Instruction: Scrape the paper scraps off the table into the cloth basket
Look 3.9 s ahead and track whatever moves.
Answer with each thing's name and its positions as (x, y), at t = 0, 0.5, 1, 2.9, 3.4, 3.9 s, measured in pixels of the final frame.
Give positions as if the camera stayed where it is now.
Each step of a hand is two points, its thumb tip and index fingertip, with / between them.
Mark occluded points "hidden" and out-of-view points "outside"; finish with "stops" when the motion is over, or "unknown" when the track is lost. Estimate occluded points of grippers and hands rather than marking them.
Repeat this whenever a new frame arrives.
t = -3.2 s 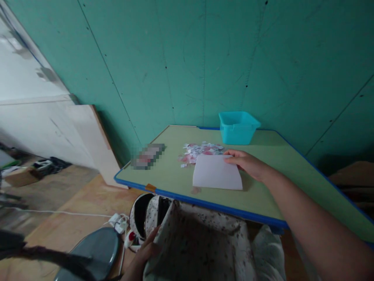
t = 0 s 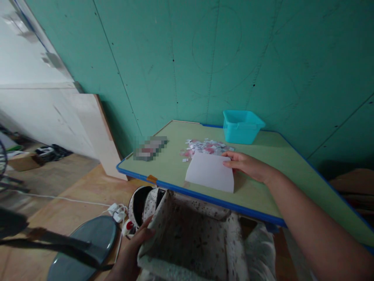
white scraper card: (210, 173) (211, 174) (211, 174) (223, 144) (231, 140) (236, 144)
patterned cloth basket: (192, 237) (191, 238) (191, 237) (213, 276) (207, 263) (202, 252)
left hand: (155, 228)/(156, 215) (154, 230)/(157, 214) (154, 230)/(156, 215) outside/(179, 253) unknown
right hand: (223, 164)/(219, 160) (223, 166)/(219, 161) (223, 166)/(218, 161) (241, 142)/(240, 140) (248, 138)/(246, 135) (251, 135)/(247, 134)

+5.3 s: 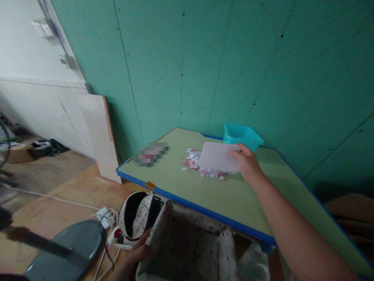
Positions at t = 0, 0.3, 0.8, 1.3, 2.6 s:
white scraper card: (220, 158) (222, 160) (212, 160) (215, 160) (206, 165)
left hand: (148, 251)/(151, 233) (149, 248)/(156, 228) (150, 250)/(158, 228) unknown
right hand: (230, 153)/(230, 150) (233, 154)/(231, 153) (223, 157)/(221, 152) (226, 156)/(223, 153) (216, 160)/(213, 156)

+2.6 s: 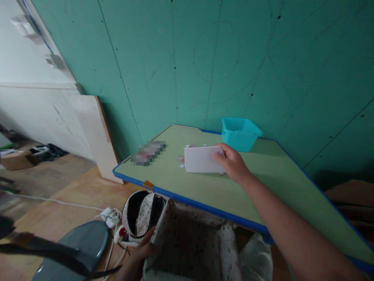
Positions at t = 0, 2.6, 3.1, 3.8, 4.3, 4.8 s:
white scraper card: (205, 160) (208, 164) (201, 161) (192, 169) (202, 177) (204, 173)
right hand: (214, 155)/(211, 150) (215, 155)/(214, 151) (211, 157)/(212, 151) (206, 170)/(198, 166) (217, 171)/(209, 173) (221, 167)/(215, 168)

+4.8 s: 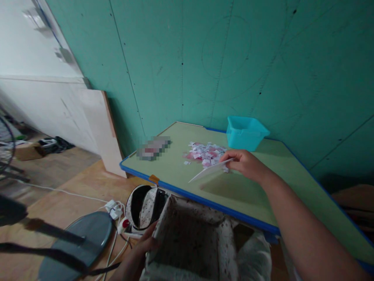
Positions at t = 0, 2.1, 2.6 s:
white scraper card: (209, 170) (220, 172) (219, 174)
patterned cloth basket: (193, 242) hidden (203, 249)

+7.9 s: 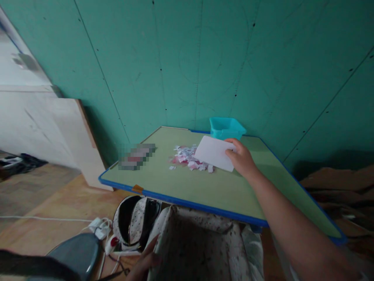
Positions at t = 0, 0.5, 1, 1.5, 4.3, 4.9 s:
white scraper card: (214, 153) (209, 148) (220, 151) (216, 149) (214, 159) (210, 162)
left hand: (157, 259)/(163, 238) (155, 259)/(159, 244) (157, 261)/(161, 245) (157, 262)/(160, 245) (158, 265)/(161, 241) (159, 258)/(165, 235)
right hand: (226, 152)/(222, 144) (220, 152)/(216, 142) (233, 148)/(229, 140) (227, 151)/(221, 143) (225, 153)/(219, 147) (222, 157)/(217, 152)

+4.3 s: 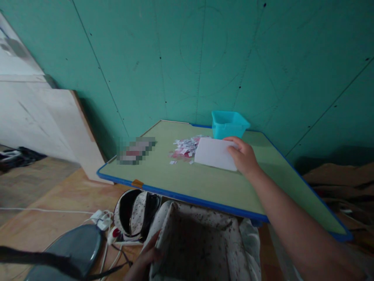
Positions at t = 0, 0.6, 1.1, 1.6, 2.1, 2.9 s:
white scraper card: (216, 154) (212, 157) (206, 166) (202, 169) (199, 177) (198, 180)
right hand: (228, 148)/(222, 142) (224, 151)/(220, 147) (218, 160)/(213, 154) (215, 163)/(208, 156) (211, 170)/(205, 163) (210, 173)/(204, 166)

